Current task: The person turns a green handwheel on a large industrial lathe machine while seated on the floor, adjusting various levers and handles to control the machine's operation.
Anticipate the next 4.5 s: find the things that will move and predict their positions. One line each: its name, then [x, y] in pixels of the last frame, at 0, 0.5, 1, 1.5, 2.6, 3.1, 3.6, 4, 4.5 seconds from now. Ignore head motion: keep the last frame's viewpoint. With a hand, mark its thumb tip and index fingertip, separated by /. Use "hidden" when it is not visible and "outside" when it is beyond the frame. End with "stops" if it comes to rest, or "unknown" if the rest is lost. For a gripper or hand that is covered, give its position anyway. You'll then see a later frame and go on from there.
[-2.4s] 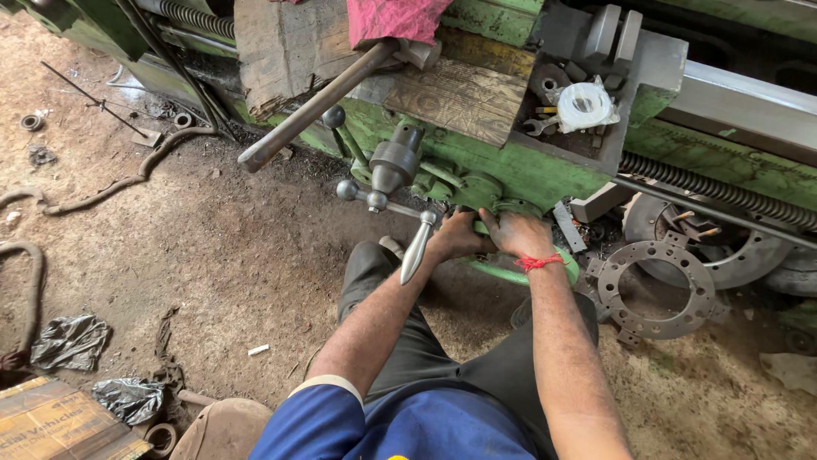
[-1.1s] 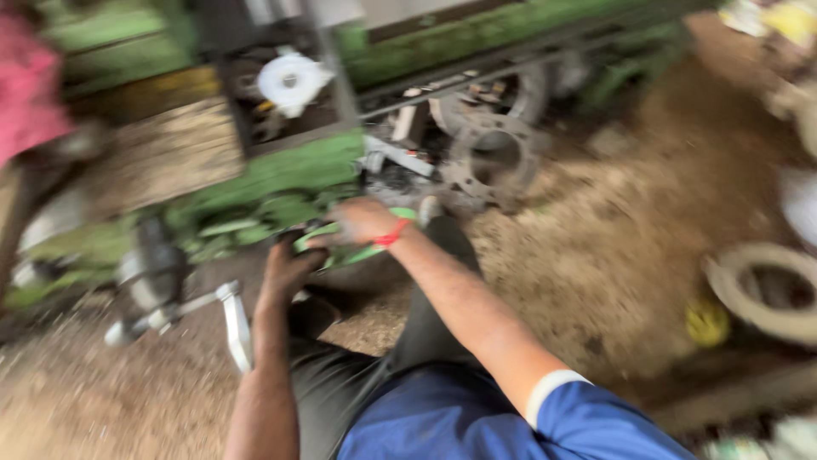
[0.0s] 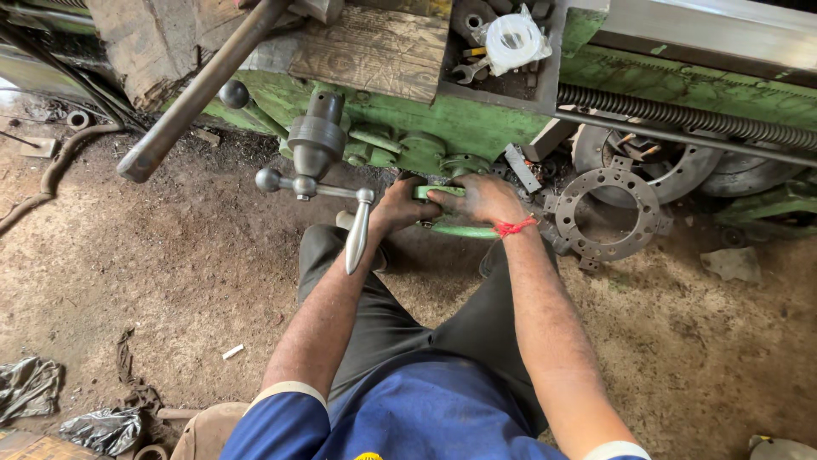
right hand: [430, 198]/[456, 187] [429, 202]/[451, 186] [429, 200]/[442, 184] [427, 200]/[438, 188] [485, 208]/[503, 225] [482, 209]/[501, 226] [480, 209]/[499, 224] stops

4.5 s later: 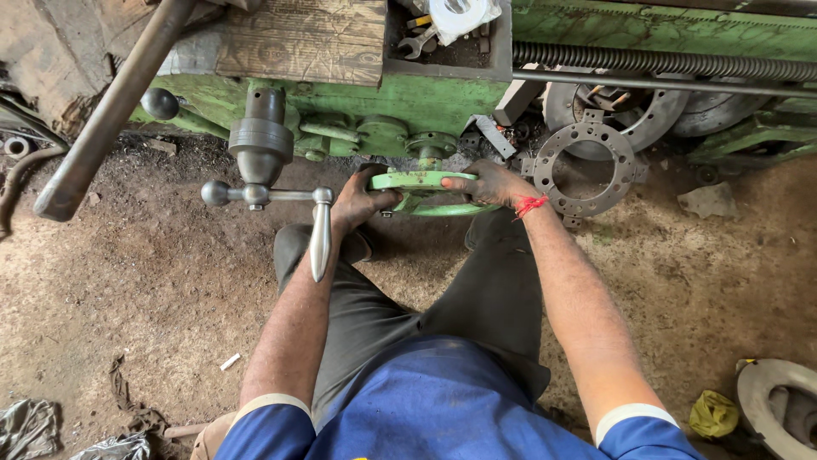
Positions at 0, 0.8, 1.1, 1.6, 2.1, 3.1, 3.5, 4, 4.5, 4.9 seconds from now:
left hand: [398, 198]/[390, 173] [396, 196]/[393, 178] [395, 198]/[390, 175] [394, 196]/[390, 174] [395, 195]/[389, 172] [397, 194]/[385, 176] [397, 192]/[367, 169] [391, 190]/[380, 176] [391, 192]/[385, 174] [395, 197]/[386, 172]

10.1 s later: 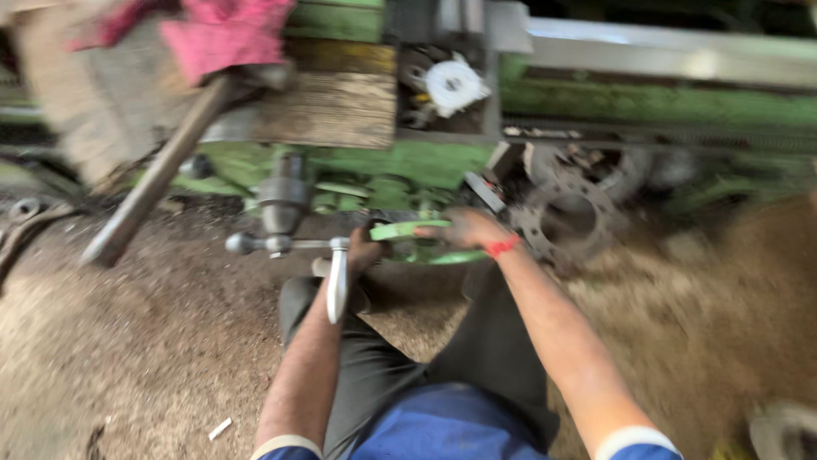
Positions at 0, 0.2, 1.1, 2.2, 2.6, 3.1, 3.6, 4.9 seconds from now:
green handwheel: [429, 241] [422, 258] [437, 245] [408, 260] [411, 267] stops
left hand: [390, 247]/[383, 220] [378, 259]/[377, 249] [378, 283]/[373, 262] [366, 262]/[360, 236] [368, 274]/[369, 255] [372, 278]/[371, 255] stops
right hand: [417, 236]/[437, 237] [420, 251]/[427, 245] [401, 273]/[395, 257] [388, 255]/[422, 260] [383, 265]/[419, 272] [383, 269]/[423, 276] [382, 270]/[420, 276] [380, 269]/[415, 270]

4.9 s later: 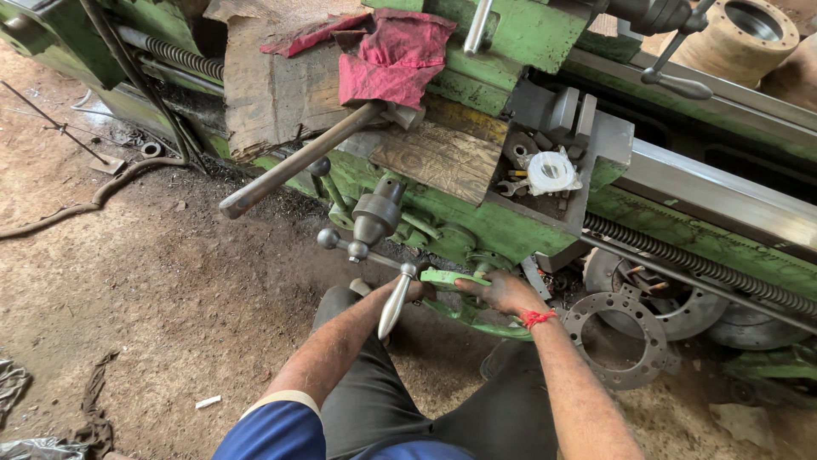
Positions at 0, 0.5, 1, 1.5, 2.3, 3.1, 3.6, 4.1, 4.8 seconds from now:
right hand: [458, 285]/[482, 299] [457, 285]/[480, 292] [456, 285]/[480, 289] [455, 288]/[480, 280] [454, 288]/[480, 286] [450, 288]/[469, 290] stops

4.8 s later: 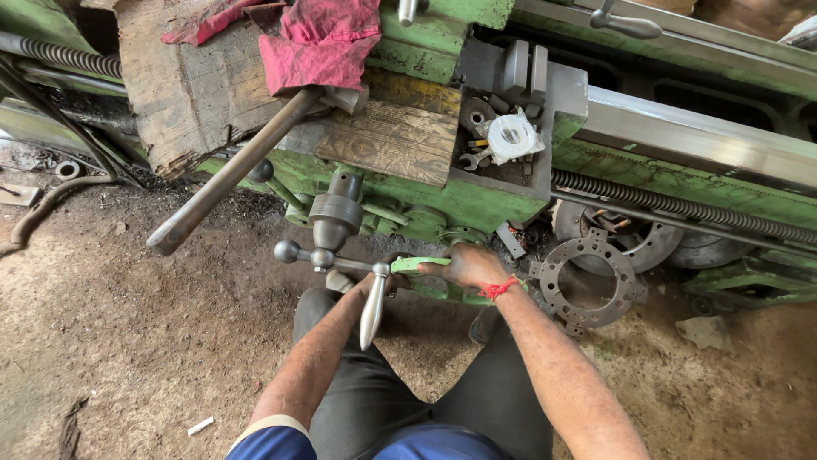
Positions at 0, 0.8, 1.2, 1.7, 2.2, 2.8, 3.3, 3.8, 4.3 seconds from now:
left hand: [410, 287]/[412, 261] [409, 286]/[412, 265] [410, 287]/[412, 265] [409, 286]/[414, 268] [410, 287]/[413, 267] [410, 288]/[412, 279] [410, 287]/[414, 270] stops

